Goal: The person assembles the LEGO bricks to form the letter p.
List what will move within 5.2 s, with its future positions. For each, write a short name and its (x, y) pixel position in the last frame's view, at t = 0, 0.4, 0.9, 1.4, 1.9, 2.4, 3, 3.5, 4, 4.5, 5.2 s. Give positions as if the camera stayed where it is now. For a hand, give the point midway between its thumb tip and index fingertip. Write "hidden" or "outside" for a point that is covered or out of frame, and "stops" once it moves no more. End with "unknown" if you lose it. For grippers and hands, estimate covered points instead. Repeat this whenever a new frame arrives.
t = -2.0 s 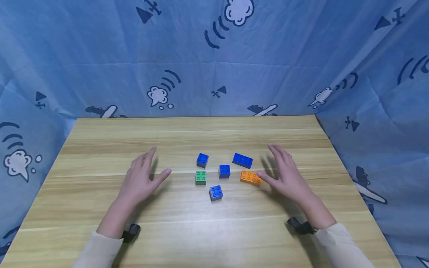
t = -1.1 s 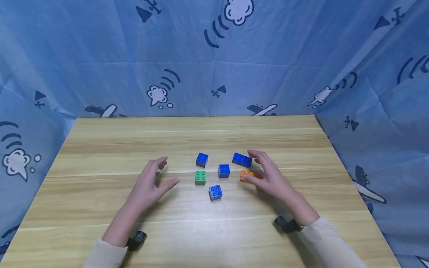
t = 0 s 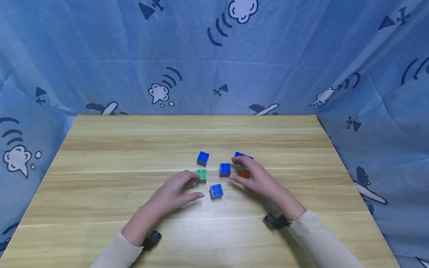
blue square 2x2 brick: (225, 170) (225, 170) (225, 170) (225, 170) (225, 169) (225, 169) (226, 171) (227, 174) (223, 179) (221, 184) (220, 187)
left hand: (210, 188) (216, 190) (221, 190) (223, 192) (223, 192) stops
right hand: (238, 169) (236, 169) (234, 170) (233, 170) (232, 170) (233, 170) (233, 172) (234, 175) (231, 182) (229, 187) (228, 190)

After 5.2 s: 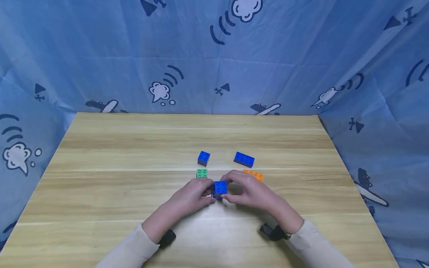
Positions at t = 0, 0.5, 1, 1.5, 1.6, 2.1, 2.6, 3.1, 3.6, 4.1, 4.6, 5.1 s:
right hand: (229, 191) (228, 192) (227, 192) (226, 192) (227, 192) (228, 193) (227, 193) (227, 193) (226, 193) (231, 190) (257, 176) (260, 178)

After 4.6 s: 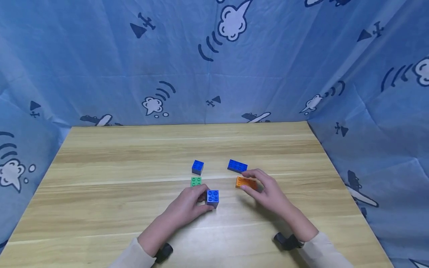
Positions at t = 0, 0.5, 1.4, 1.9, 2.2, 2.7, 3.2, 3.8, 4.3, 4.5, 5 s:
orange 2x4 brick: (246, 183) (246, 183) (246, 183) (246, 183) (246, 184) (245, 186) (244, 186) (239, 185) (234, 185) (231, 185) (226, 189)
right hand: (249, 182) (253, 184) (250, 184) (250, 184) (250, 185) (248, 187) (247, 186) (242, 186) (236, 186) (234, 186) (228, 190)

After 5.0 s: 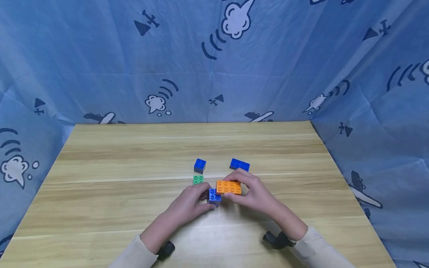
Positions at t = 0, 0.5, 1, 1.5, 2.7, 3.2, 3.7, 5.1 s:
orange 2x4 brick: (229, 188) (225, 191) (223, 192) stops
right hand: (230, 189) (227, 193) (225, 193) stops

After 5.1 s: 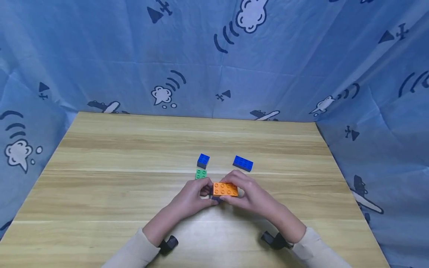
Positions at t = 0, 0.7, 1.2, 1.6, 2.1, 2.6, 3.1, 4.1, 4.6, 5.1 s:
right hand: (227, 192) (227, 192) (227, 192) (227, 192) (227, 192) (230, 185) (230, 165) (214, 161) stops

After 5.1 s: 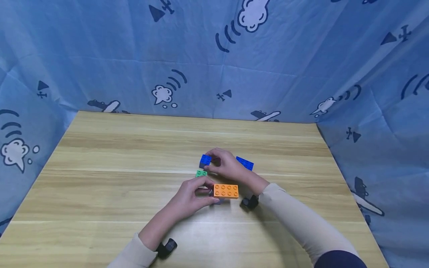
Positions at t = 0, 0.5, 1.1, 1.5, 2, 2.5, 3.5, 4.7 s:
blue square 2x2 brick: (206, 161) (212, 163) (221, 166) (225, 166) (227, 167) (225, 171) (222, 182) (222, 185)
right hand: (212, 162) (217, 164) (227, 168) (231, 168) (233, 170) (230, 173) (228, 187) (228, 189)

